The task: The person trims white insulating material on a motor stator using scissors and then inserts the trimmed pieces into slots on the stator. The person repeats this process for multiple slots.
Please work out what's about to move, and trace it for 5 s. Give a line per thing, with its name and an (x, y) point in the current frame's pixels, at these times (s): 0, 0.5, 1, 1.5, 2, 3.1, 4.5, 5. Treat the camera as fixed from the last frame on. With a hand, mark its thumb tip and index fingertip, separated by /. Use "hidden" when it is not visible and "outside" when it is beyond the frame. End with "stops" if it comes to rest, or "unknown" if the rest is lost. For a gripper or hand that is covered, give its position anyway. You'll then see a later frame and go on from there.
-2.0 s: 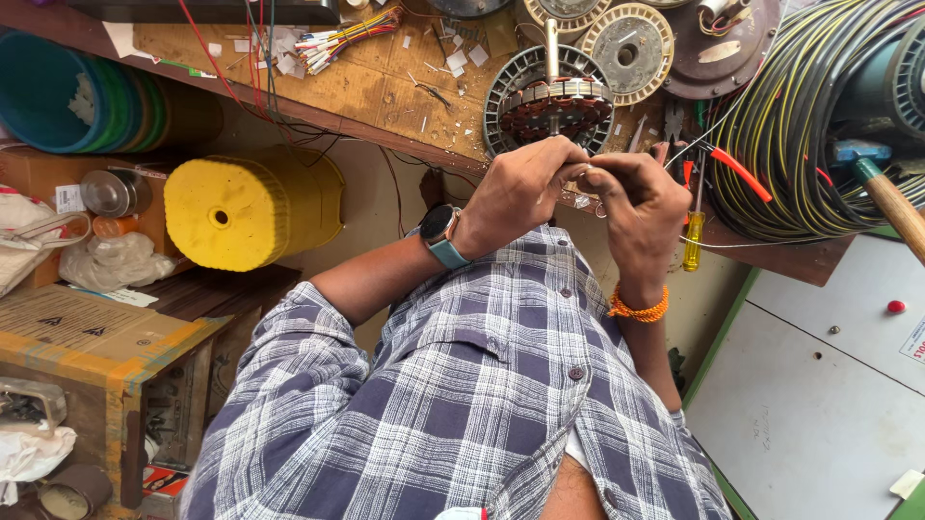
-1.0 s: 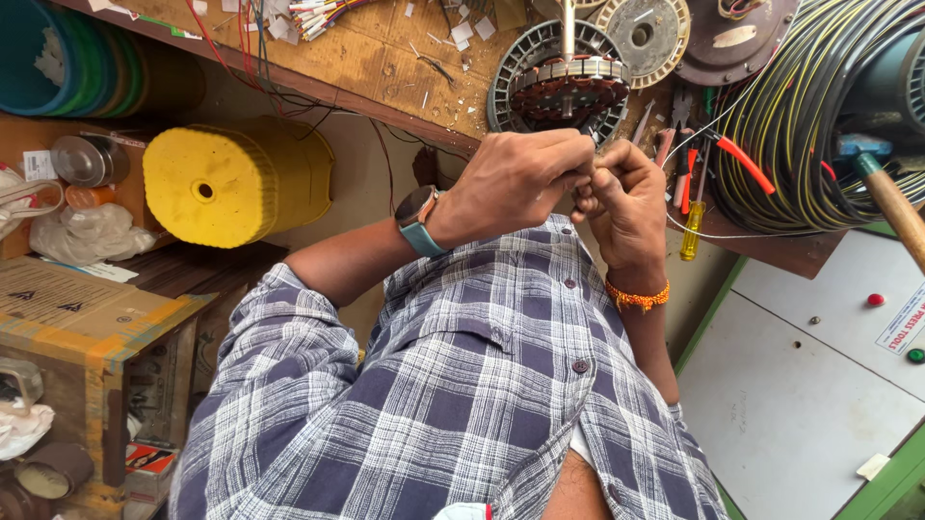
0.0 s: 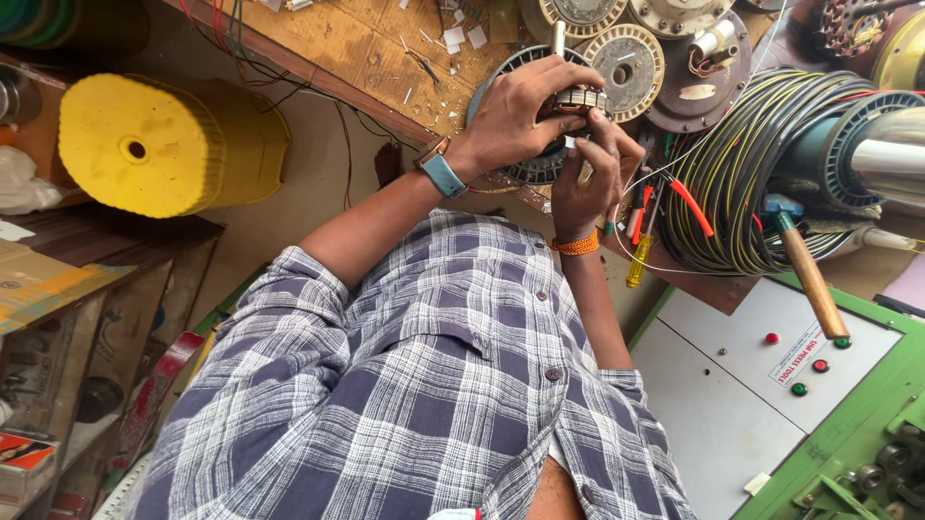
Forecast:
copper-wound motor stator with shaft: (569, 104) (564, 110) (560, 109) (558, 111) (554, 110) (541, 143) (570, 110) (570, 110)
small white insulation paper piece: (571, 142) (605, 139) (582, 117) (581, 121) (571, 115) (560, 162) hidden hidden
left hand: (578, 124)/(598, 79) (575, 126)/(592, 97) (576, 124)/(592, 92) (573, 125)/(581, 95) (573, 122)/(575, 91) (566, 170)/(554, 124) (475, 43)/(477, 18) (496, 52)/(488, 27)
right hand: (574, 140)/(580, 141) (611, 134)/(620, 139) (590, 122)/(595, 122) (590, 124)/(593, 117) (580, 128)/(582, 120) (552, 162)/(576, 126) (581, 229)/(578, 220) (600, 227)/(596, 223)

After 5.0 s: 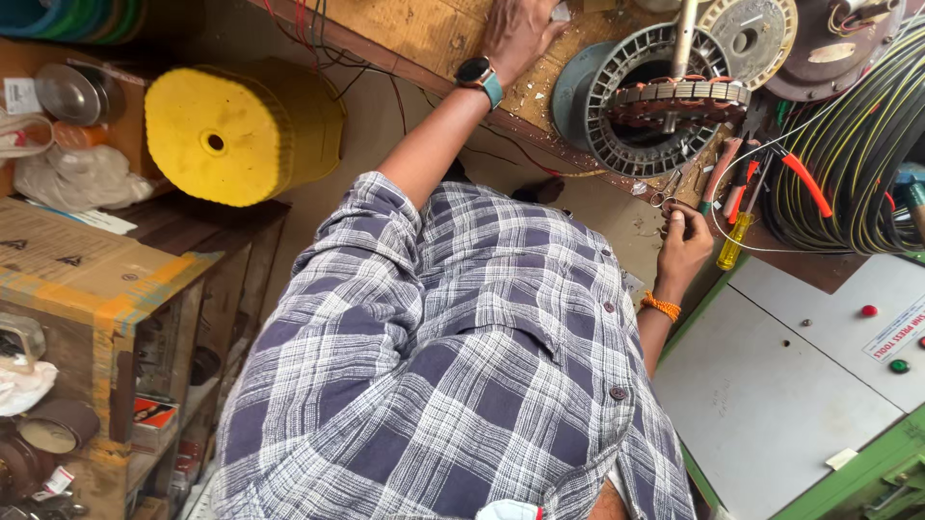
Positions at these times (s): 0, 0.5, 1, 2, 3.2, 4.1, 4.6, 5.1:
steel scissors: (678, 176) (726, 146) (715, 150) (675, 166) outside (728, 172) (698, 177) (720, 190)
small white insulation paper piece: (561, 12) outside outside (663, 79) (728, 160) (712, 98) (686, 65) (715, 77)
left hand: (573, 21)/outside outside outside (674, 59)/(668, 68) (719, 171)/(736, 143) (715, 76)/(705, 84) (699, 46)/(698, 47) (702, 80)/(718, 42)
right hand: (678, 213)/(673, 208) (672, 195)/(700, 178) (676, 233)/(686, 213) (619, 234)/(611, 204) (733, 163)/(764, 150) (634, 252)/(626, 174) (618, 235)/(620, 200) (626, 216)/(634, 167)

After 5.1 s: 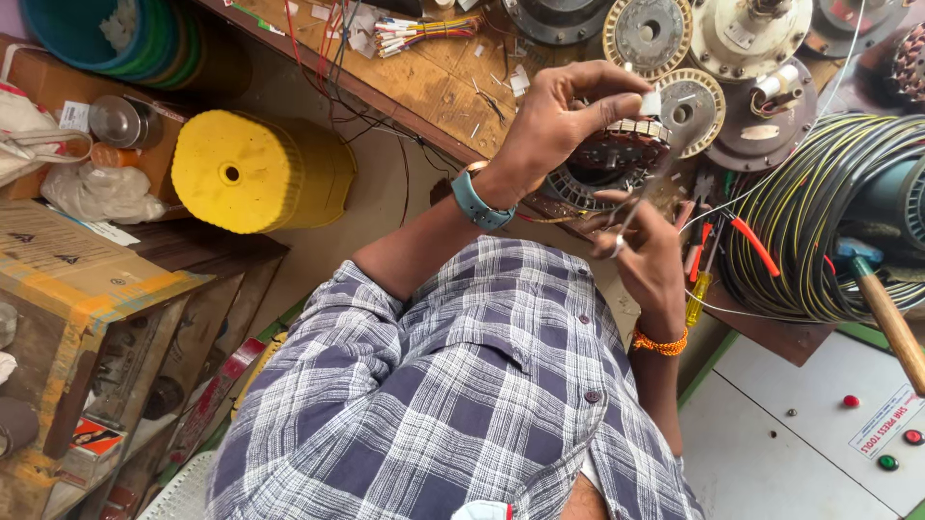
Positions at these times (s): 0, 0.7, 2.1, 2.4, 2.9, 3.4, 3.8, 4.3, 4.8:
steel scissors: (653, 185) (622, 176) (623, 218) stops
small white insulation paper piece: (650, 104) (626, 113) (645, 203) (654, 193) (647, 170) (676, 186) (672, 168) (658, 192) (643, 187)
left hand: (639, 105)/(650, 78) (620, 106)/(611, 113) (638, 206)/(640, 198) (649, 192)/(653, 191) (643, 176)/(636, 168) (672, 194)/(678, 177) (661, 184)/(662, 171) (653, 196)/(645, 191) (637, 191)/(631, 185)
right hand: (591, 230)/(599, 192) (570, 259)/(580, 232) (635, 208)/(651, 208) (654, 196)/(665, 197) (649, 171)/(652, 167) (693, 194)/(693, 185) (667, 182)/(681, 177) (649, 191)/(668, 199) (647, 190)/(651, 184)

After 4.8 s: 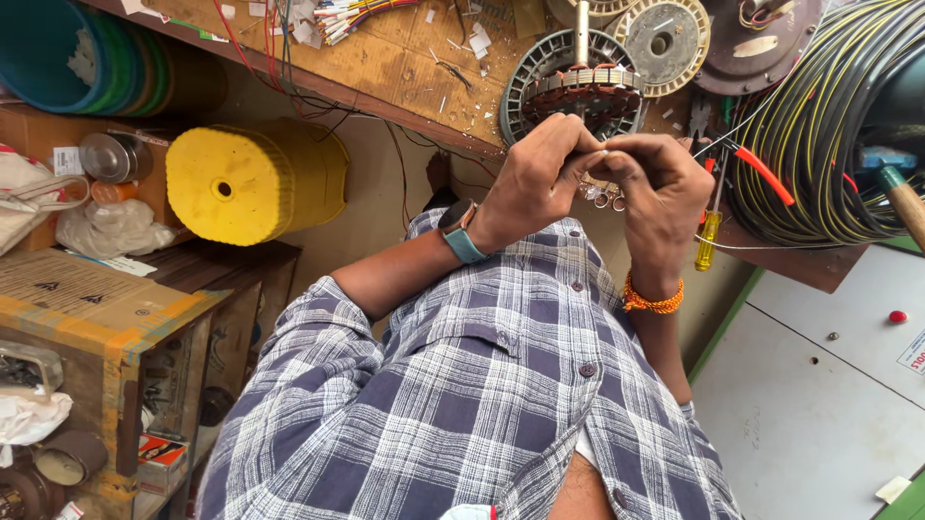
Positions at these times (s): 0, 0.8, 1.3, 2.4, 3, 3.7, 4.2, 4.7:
copper-wound motor stator with shaft: (581, 95) (581, 95) (581, 95) (562, 90) (558, 94) (568, 96) (572, 99) (569, 115)
small white insulation paper piece: (604, 150) (604, 169) (638, 110) (586, 93) (580, 100) (585, 103) (585, 106) (573, 124)
left hand: (596, 156)/(588, 152) (601, 188)/(595, 158) (582, 142)/(587, 83) (585, 104)/(589, 67) (575, 107)/(575, 80) (578, 105)/(581, 77) (580, 111)/(583, 79) (565, 131)/(581, 93)
right hand: (611, 151)/(615, 144) (619, 168)/(624, 164) (640, 111)/(658, 101) (599, 98)/(599, 91) (591, 105)/(595, 101) (594, 110)/(601, 95) (591, 114)/(592, 107) (568, 124)/(596, 97)

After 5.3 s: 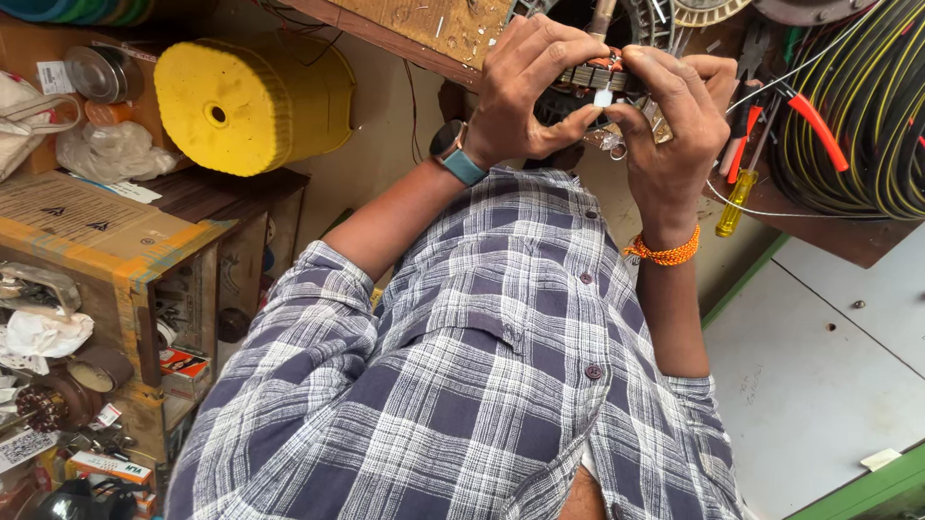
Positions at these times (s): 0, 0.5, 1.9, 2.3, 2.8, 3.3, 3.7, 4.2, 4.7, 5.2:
copper-wound motor stator with shaft: (593, 79) (587, 87) (636, 42) stops
left hand: (601, 109)/(597, 48) (600, 110)/(592, 55) (352, 216)/(345, 203) (357, 328)/(354, 323) (376, 342)/(377, 338) (300, 278)/(299, 272) (261, 176)/(260, 171) unknown
right hand: (591, 107)/(631, 52) (589, 101)/(622, 62) (447, 224)/(447, 225) (393, 100)/(395, 84) (367, 39)/outside (334, 178)/(337, 170) (389, 246)/(386, 238) (556, 284)/(557, 270) (584, 278)/(582, 267) (616, 246)/(615, 233)

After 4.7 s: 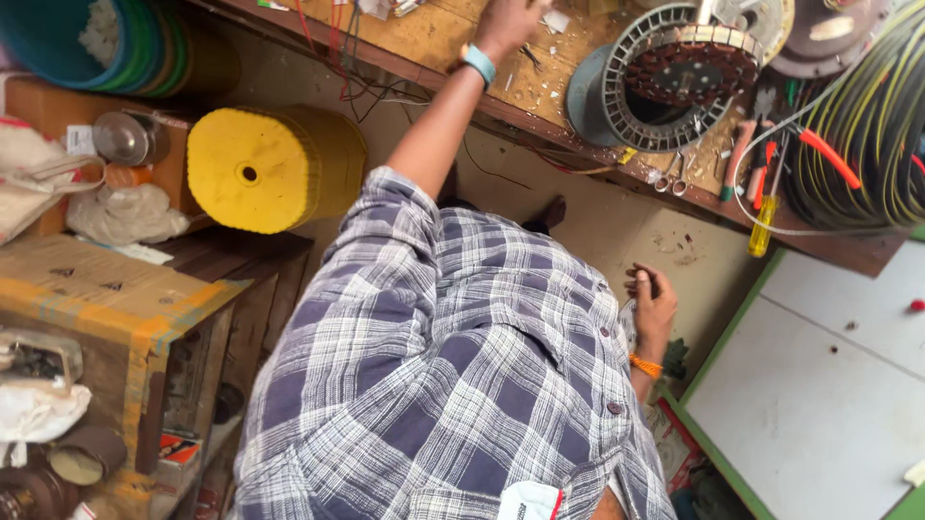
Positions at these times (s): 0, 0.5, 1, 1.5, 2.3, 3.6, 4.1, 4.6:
steel scissors: (682, 159) (682, 159) (682, 159) (682, 159) (682, 159) (688, 133) (670, 132) (679, 135)
small white insulation paper piece: hidden hidden (456, 22) (496, 45) (559, 82) (700, 88) (684, 94) (684, 63)
left hand: (551, 3)/outside (552, 28)/(569, 1) (446, 44)/(449, 11) (427, 53)/(422, 13) (549, 128)/(555, 79) (702, 76)/(706, 73) (692, 76)/(683, 81) (691, 48)/(686, 50)
right hand: (644, 270)/(639, 263) (675, 234)/(670, 225) (662, 233)/(658, 226) (664, 220)/(661, 211) (710, 211)/(706, 207) (657, 216)/(642, 169) (652, 217)/(629, 180) (659, 202)/(647, 195)

